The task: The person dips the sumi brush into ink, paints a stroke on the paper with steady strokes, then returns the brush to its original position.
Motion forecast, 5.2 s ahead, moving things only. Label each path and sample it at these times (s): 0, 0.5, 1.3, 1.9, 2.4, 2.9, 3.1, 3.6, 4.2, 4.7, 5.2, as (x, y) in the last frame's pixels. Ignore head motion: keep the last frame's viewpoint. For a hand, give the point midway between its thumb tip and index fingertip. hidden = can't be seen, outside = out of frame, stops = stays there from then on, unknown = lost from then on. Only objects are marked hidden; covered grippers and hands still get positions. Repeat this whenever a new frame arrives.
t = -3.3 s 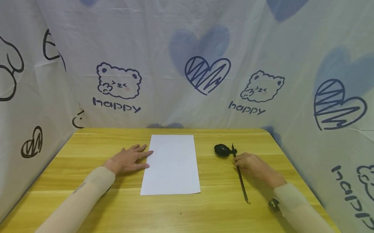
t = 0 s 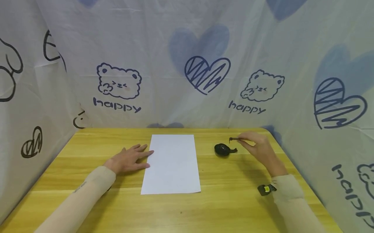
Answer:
black sumi brush: (237, 139) (233, 133) (237, 130) (238, 128) (239, 127) (240, 126) (239, 127) stops
right hand: (234, 140) (228, 135) (230, 134) (231, 132) (231, 130) (232, 129) (231, 130) (230, 130) (227, 132) stops

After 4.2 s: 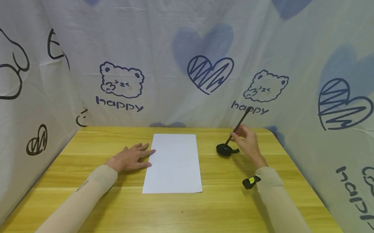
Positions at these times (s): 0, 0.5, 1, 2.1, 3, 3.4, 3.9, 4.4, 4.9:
black sumi brush: (237, 128) (238, 129) (239, 129) (240, 127) (242, 128) (244, 128) (244, 129) (247, 129) (248, 128)
right hand: (229, 132) (230, 134) (231, 134) (233, 130) (234, 130) (236, 130) (237, 131) (238, 132) (240, 130)

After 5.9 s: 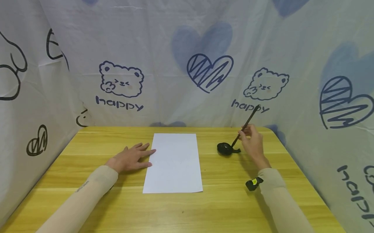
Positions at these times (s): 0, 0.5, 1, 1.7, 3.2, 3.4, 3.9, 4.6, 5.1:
black sumi brush: (245, 126) (245, 123) (235, 119) (225, 118) (192, 123) (190, 124) (189, 123) (182, 125) (179, 125)
right hand: (237, 129) (237, 125) (228, 123) (217, 122) (187, 126) (186, 127) (183, 127) (178, 128) (176, 129)

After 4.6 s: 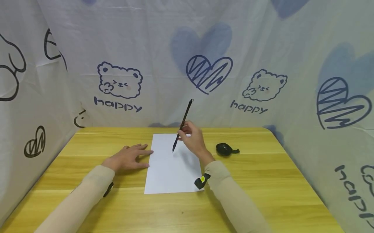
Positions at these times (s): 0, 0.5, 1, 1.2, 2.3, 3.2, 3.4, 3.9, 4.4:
black sumi brush: (182, 126) (179, 126) (174, 128) (172, 128) (167, 132) stops
right hand: (178, 129) (175, 130) (169, 131) (168, 132) (164, 135) stops

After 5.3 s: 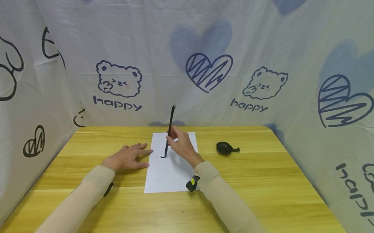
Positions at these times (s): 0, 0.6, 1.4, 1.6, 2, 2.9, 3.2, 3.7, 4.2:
right hand: (167, 135) (169, 135) (171, 134) (171, 134) (171, 134) (172, 134) stops

